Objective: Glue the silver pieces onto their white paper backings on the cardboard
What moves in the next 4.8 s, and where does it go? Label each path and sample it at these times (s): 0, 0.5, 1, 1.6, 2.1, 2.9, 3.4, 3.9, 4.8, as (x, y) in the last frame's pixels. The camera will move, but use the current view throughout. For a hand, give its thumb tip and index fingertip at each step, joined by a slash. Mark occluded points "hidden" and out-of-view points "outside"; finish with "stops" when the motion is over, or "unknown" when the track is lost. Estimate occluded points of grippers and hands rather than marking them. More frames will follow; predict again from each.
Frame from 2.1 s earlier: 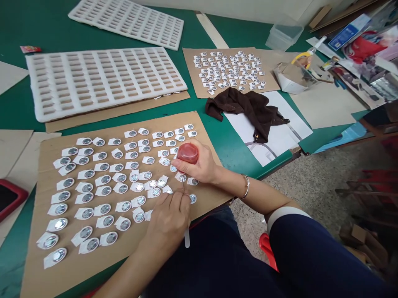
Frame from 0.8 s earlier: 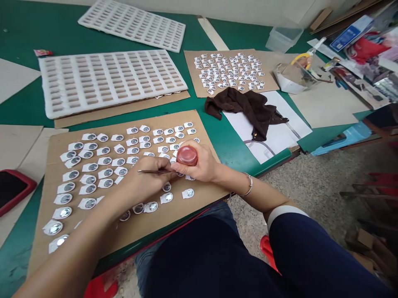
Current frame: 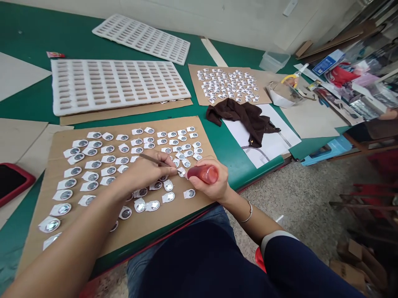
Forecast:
red glue squeeze bottle: (203, 174) (201, 173) (202, 175) (204, 173) (204, 172) (204, 172) (206, 172) (206, 174) (230, 113)
metal tweezers: (157, 162) (158, 163) (157, 163) (156, 164) (156, 164) (156, 164) (156, 164) (155, 165) (132, 160)
left hand: (178, 170)/(174, 173) (178, 171)/(175, 173) (178, 170)/(175, 173) (178, 170)/(175, 174) (179, 171)/(174, 173) (179, 171)/(175, 173) (179, 171)/(174, 173) (179, 171)/(175, 174) (164, 158)/(161, 159)
right hand: (188, 179)/(198, 167) (187, 178)/(195, 167) (189, 179)/(197, 169) (191, 177)/(198, 167) (190, 176)/(198, 168) (192, 175)/(199, 168) (194, 174)/(201, 167) (193, 177)/(200, 168) (231, 101)/(223, 105)

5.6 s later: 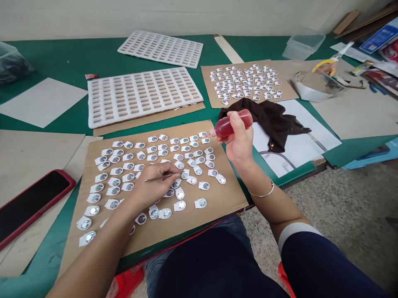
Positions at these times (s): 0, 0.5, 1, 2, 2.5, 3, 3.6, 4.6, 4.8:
red glue squeeze bottle: (233, 124) (227, 124) (224, 126) (229, 129) (228, 130) (198, 143) (191, 154) stops
metal tweezers: (162, 177) (157, 179) (155, 180) (163, 183) (167, 185) (182, 204) (188, 208) stops
left hand: (179, 174)/(180, 176) (177, 173)/(176, 172) (176, 175)/(175, 173) (182, 177)/(183, 178) (184, 177)/(184, 180) (183, 189)/(192, 192) (187, 190)/(195, 190) (187, 190)/(193, 195) (187, 189)/(193, 194)
right hand: (233, 113)/(227, 118) (226, 111)/(223, 118) (224, 114)/(222, 120) (232, 114)/(227, 123) (231, 115)/(225, 121) (180, 148)/(193, 138) (174, 165)/(185, 153) (173, 163)/(185, 152) (174, 161)/(185, 152)

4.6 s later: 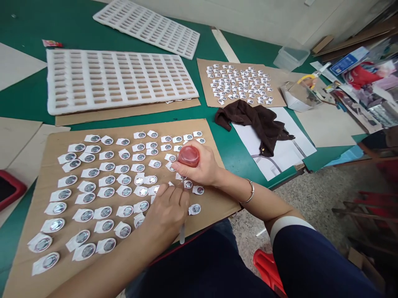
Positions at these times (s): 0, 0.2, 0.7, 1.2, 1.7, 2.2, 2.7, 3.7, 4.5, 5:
red glue squeeze bottle: (188, 156) (188, 156) (189, 155) (190, 153) (191, 154) (191, 155) (192, 156) (210, 180) (207, 179) (206, 179)
metal tweezers: (183, 216) (183, 215) (183, 216) (182, 216) (180, 215) (175, 209) (163, 191) (155, 167) stops
left hand: (181, 197)/(188, 201) (181, 196)/(187, 200) (183, 195)/(188, 196) (183, 195)/(186, 202) (180, 196)/(188, 201) (181, 192)/(185, 198) (179, 183)/(179, 186) (179, 177)/(175, 175) stops
right hand: (168, 167)/(181, 155) (169, 165)/(181, 154) (169, 165)/(182, 154) (172, 163)/(183, 151) (172, 163)/(183, 150) (173, 164)/(183, 151) (174, 167)/(183, 152) (197, 186)/(204, 173) (193, 186)/(200, 173) (193, 185)/(200, 172)

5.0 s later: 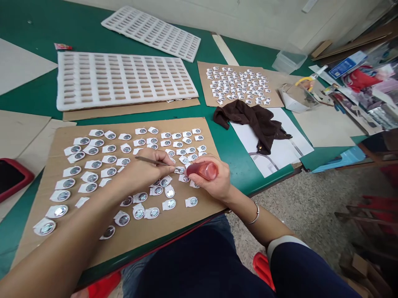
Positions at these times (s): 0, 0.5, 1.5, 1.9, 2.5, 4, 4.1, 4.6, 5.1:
red glue squeeze bottle: (202, 171) (204, 170) (206, 168) (206, 168) (207, 167) (209, 166) (216, 163) (237, 152) (234, 153)
metal tweezers: (154, 161) (154, 162) (154, 162) (154, 162) (154, 162) (153, 163) (153, 163) (123, 182) (137, 196)
left hand: (177, 170)/(172, 171) (177, 170)/(172, 171) (177, 170)/(172, 171) (178, 170)/(172, 171) (177, 170)/(172, 171) (178, 170)/(172, 171) (177, 171)/(172, 171) (156, 180)/(153, 180) (162, 193)/(161, 195)
right hand: (189, 176)/(196, 164) (190, 176)/(197, 164) (194, 172)/(200, 164) (194, 172)/(200, 164) (195, 170)/(201, 164) (198, 168)/(204, 162) (207, 162)/(212, 157) (240, 143)/(234, 146) (236, 145)/(233, 146)

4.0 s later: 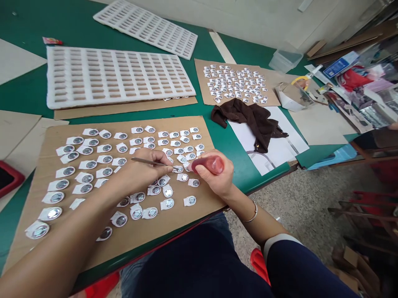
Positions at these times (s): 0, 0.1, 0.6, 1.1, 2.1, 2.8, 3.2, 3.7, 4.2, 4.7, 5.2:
red glue squeeze bottle: (208, 165) (214, 162) (235, 150) (233, 151) (217, 138) (217, 139) (218, 139) (213, 139) (174, 160) stops
metal tweezers: (151, 162) (151, 162) (120, 182) (135, 196) (127, 195) (127, 200) (132, 199) (146, 203) (165, 227) stops
left hand: (176, 169)/(170, 171) (175, 170)/(171, 170) (154, 179)/(150, 180) (161, 192)/(159, 195) (152, 187)/(152, 188) (156, 188)/(156, 191) (157, 188)/(158, 191) (159, 191)/(163, 198) (162, 206)/(172, 203) (164, 206)/(172, 201) (164, 206)/(171, 207)
right hand: (196, 167)/(203, 161) (206, 161)/(211, 156) (238, 142)/(232, 144) (235, 143)/(231, 145) (220, 127)/(215, 130) (220, 128)/(216, 131) (222, 128)/(217, 133) (212, 127)/(210, 130) (152, 170)/(167, 158) (151, 173)/(165, 160) (152, 171)/(165, 160)

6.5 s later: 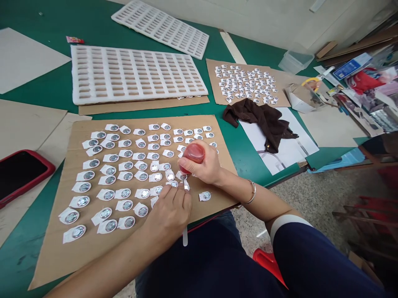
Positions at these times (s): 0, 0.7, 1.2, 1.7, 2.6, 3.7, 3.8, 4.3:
red glue squeeze bottle: (192, 156) (193, 155) (195, 153) (196, 153) (195, 157) (213, 172) stops
metal tweezers: (185, 219) (185, 218) (184, 218) (179, 216) (166, 191) (156, 170) stops
left hand: (182, 199)/(188, 197) (182, 200)/(188, 197) (182, 198)/(189, 195) (178, 196)/(186, 199) (180, 184)/(180, 190) (179, 176)/(174, 179) stops
right hand: (176, 162)/(183, 151) (177, 160)/(185, 150) (179, 157)/(187, 150) (179, 159)/(189, 151) (178, 168)/(187, 153) (201, 175)/(210, 167) (199, 176)/(208, 168) (198, 176)/(207, 168)

